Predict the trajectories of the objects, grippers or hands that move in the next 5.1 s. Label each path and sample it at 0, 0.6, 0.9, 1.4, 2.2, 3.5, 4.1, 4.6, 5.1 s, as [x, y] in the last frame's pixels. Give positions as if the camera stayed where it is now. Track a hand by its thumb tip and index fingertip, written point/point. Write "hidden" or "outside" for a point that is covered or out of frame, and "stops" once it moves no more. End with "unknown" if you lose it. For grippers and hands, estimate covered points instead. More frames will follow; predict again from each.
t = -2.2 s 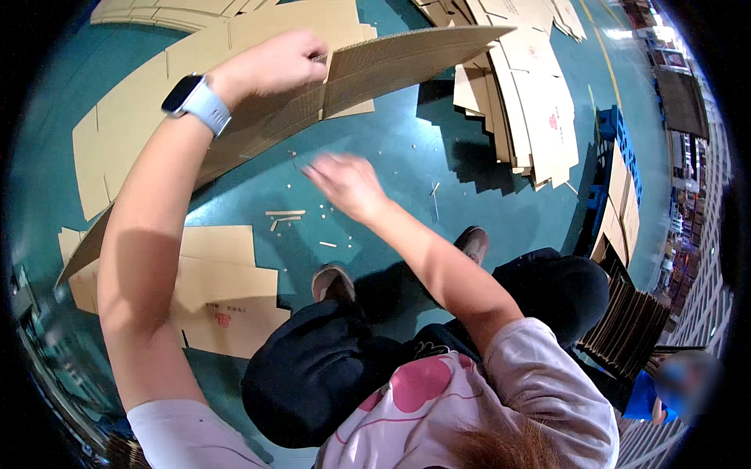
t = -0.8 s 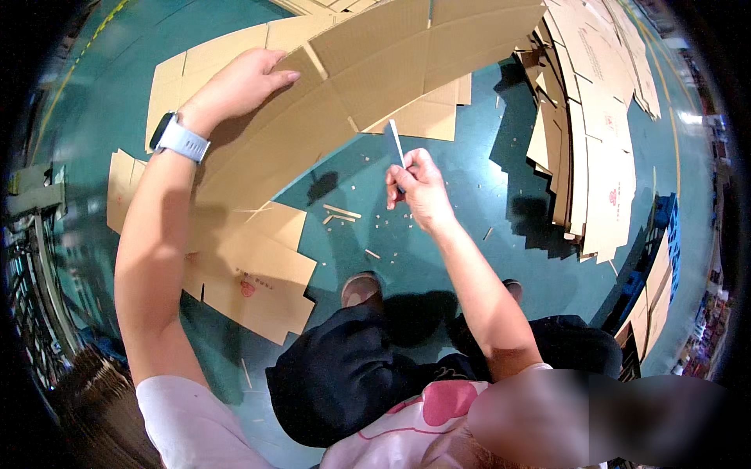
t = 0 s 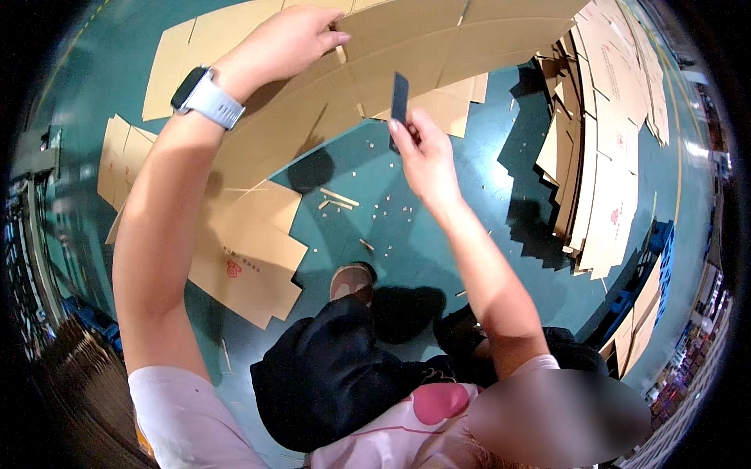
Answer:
slotted cardboard box blank with red logo: [352, 82] [341, 93] [336, 102] [336, 103] [336, 97] [340, 102] [321, 96] [321, 76] [279, 110]
flat blue-gray blade: [399, 106] [346, 83] [344, 88] [351, 92] [380, 168] [389, 190] [389, 190] [394, 188] [398, 186]
left hand: [347, 37]/[333, 31] [359, 42]/[346, 33] [357, 46]/[344, 47] [360, 45]/[345, 46] [360, 44]/[352, 47] [378, 67]/[381, 58] [316, 56]/[320, 51] [311, 37]/[313, 35] [278, 72]/[268, 69]
right hand: [392, 128]/[404, 134] [371, 97]/[372, 84] [372, 103]/[373, 90] [381, 111]/[385, 99] [394, 181]/[399, 171] [364, 72]/[360, 78] [342, 72]/[350, 68] [402, 198]/[409, 189] [408, 196]/[415, 191]

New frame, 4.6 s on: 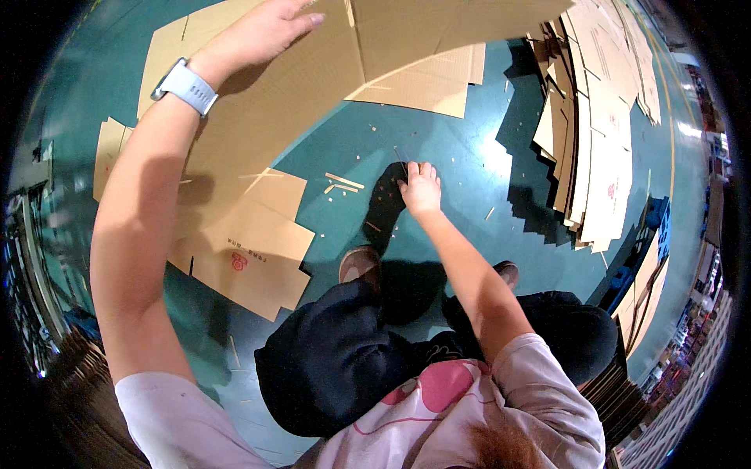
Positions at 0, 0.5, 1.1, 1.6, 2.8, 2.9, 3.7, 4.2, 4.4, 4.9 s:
slotted cardboard box blank with red logo: [329, 59] [287, 92] [264, 102] [257, 106] [277, 88] [284, 79] [311, 79] [307, 76] [305, 79] [328, 63]
flat blue-gray blade: [399, 168] [400, 168] [203, 183] [210, 179] hidden hidden hidden [343, 179] stops
left hand: [319, 21]/[318, 20] [287, 55]/[274, 54] [206, 122]/[202, 116] [219, 119]/[211, 111] [240, 124]/[231, 112] [229, 124]/[222, 115] [264, 114]/[255, 109] [263, 112]/[247, 125] [262, 109]/[253, 118] [286, 96]/[280, 105]
right hand: [405, 180]/[411, 171] [410, 179]/[417, 173] [244, 184]/[250, 177] [250, 178]/[246, 171] [336, 182]/[341, 175] [295, 173]/[298, 162] [253, 137]/[258, 143] [250, 132]/[255, 142] [250, 133]/[254, 143] [268, 120]/[258, 130]

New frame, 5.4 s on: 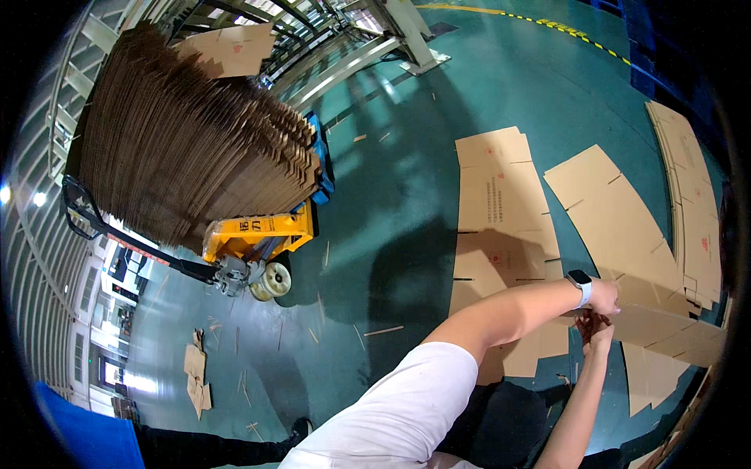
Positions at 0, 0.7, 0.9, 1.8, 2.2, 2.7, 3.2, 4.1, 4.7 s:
slotted cardboard box blank with red logo: [645, 328] [632, 317] [633, 318] [635, 320] [627, 311] [630, 334] hidden [692, 269] [692, 269]
printed cardboard box blank with red logo: [507, 246] [507, 246] [507, 246] [507, 246] [507, 246] [507, 246] [507, 246] [515, 273] [515, 255]
left hand: [617, 312]/[606, 305] [610, 306]/[598, 296] [612, 306]/[599, 295] [615, 311]/[601, 305] [609, 298]/[595, 287] [522, 283]/[538, 284] [645, 234]/[674, 232] [494, 306]/[487, 297] [451, 289]/[437, 288]
right hand: [605, 308]/[593, 304] [584, 306]/[578, 308] [585, 302]/[579, 306] [586, 297]/[586, 298] [563, 309]/[567, 310] unknown

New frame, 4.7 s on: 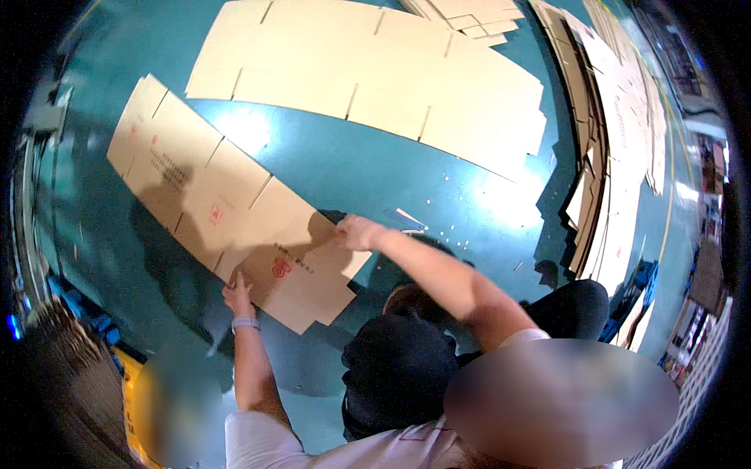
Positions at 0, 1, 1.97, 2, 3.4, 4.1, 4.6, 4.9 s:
flat blue-gray blade: [408, 218] hidden [535, 201] [534, 197] hidden [620, 128] [572, 121] [524, 122]
plain slotted cardboard sheet: [370, 68] [376, 89] [360, 157] [360, 157] [459, 75] [455, 67] [429, 64] [420, 66]
thin stack of plain slotted cardboard: hidden hidden [444, 113] [445, 112] [549, 45] [560, 37] [515, 38] [492, 40]
printed cardboard box blank with red logo: [229, 209] [285, 130] stops
left hand: [238, 270]/[232, 278] [385, 107]/[378, 112] [402, 99]/[406, 73] [402, 98]/[407, 73] [533, 51]/[550, 33] [556, 54]/[571, 39] [489, 48]/[495, 8] [461, 62]/[455, 18]
right hand: [339, 234]/[344, 224] [408, 237]/[408, 230] [525, 213]/[529, 211] [523, 209]/[527, 208] [532, 183]/[535, 190] [613, 127]/[611, 130] [568, 123]/[567, 128] [517, 122]/[518, 128]

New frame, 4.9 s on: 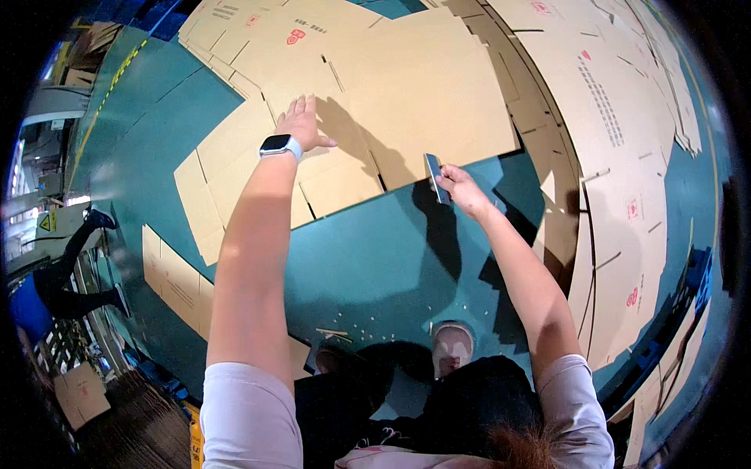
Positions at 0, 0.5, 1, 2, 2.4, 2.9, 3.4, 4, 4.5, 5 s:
flat blue-gray blade: [437, 178] [437, 178] [428, 224] [569, 286] [541, 216] [483, 196] [494, 196] [507, 195] [507, 185] [500, 180]
plain slotted cardboard sheet: [352, 129] [353, 123] [349, 149] [378, 285] [374, 295] [418, 262] [430, 255] [445, 233] [441, 244] [439, 256]
left hand: [334, 144]/[311, 93] [327, 109]/[306, 69] [294, 138]/[282, 123] [308, 328]/[307, 321] [344, 341]/[334, 303] [455, 215]/[444, 204] [452, 214]/[443, 198] [453, 219]/[447, 200] stops
right hand: [436, 177]/[439, 183] [436, 176]/[434, 180] [427, 225]/[429, 228] [570, 293]/[567, 290] [539, 228]/[543, 229] [495, 216]/[501, 218] [497, 230]/[503, 231] [515, 217]/[517, 215] [510, 181]/[503, 188] [505, 176]/[497, 182]

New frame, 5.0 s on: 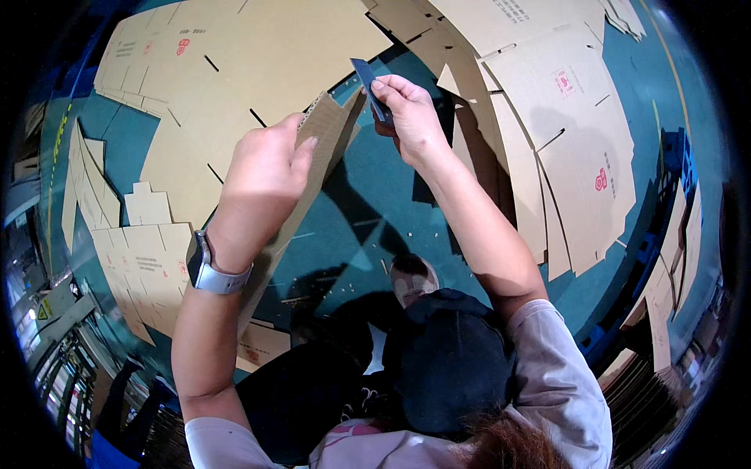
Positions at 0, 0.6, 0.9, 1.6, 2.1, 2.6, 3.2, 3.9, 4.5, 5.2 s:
flat blue-gray blade: [370, 89] [369, 88] [370, 90] [373, 106] [368, 114] [370, 100] [368, 121] [393, 131] [384, 98] [389, 99]
plain slotted cardboard sheet: [311, 182] [309, 185] [309, 190] [313, 191] [309, 195] stops
right hand: [374, 83]/[368, 92] [375, 80]/[369, 93] [374, 82]/[367, 94] [376, 97]/[365, 110] [370, 105]/[361, 118] [372, 95]/[363, 108] [371, 117]/[362, 133] [394, 124]/[386, 139] [386, 93]/[379, 104] [389, 97]/[381, 109]

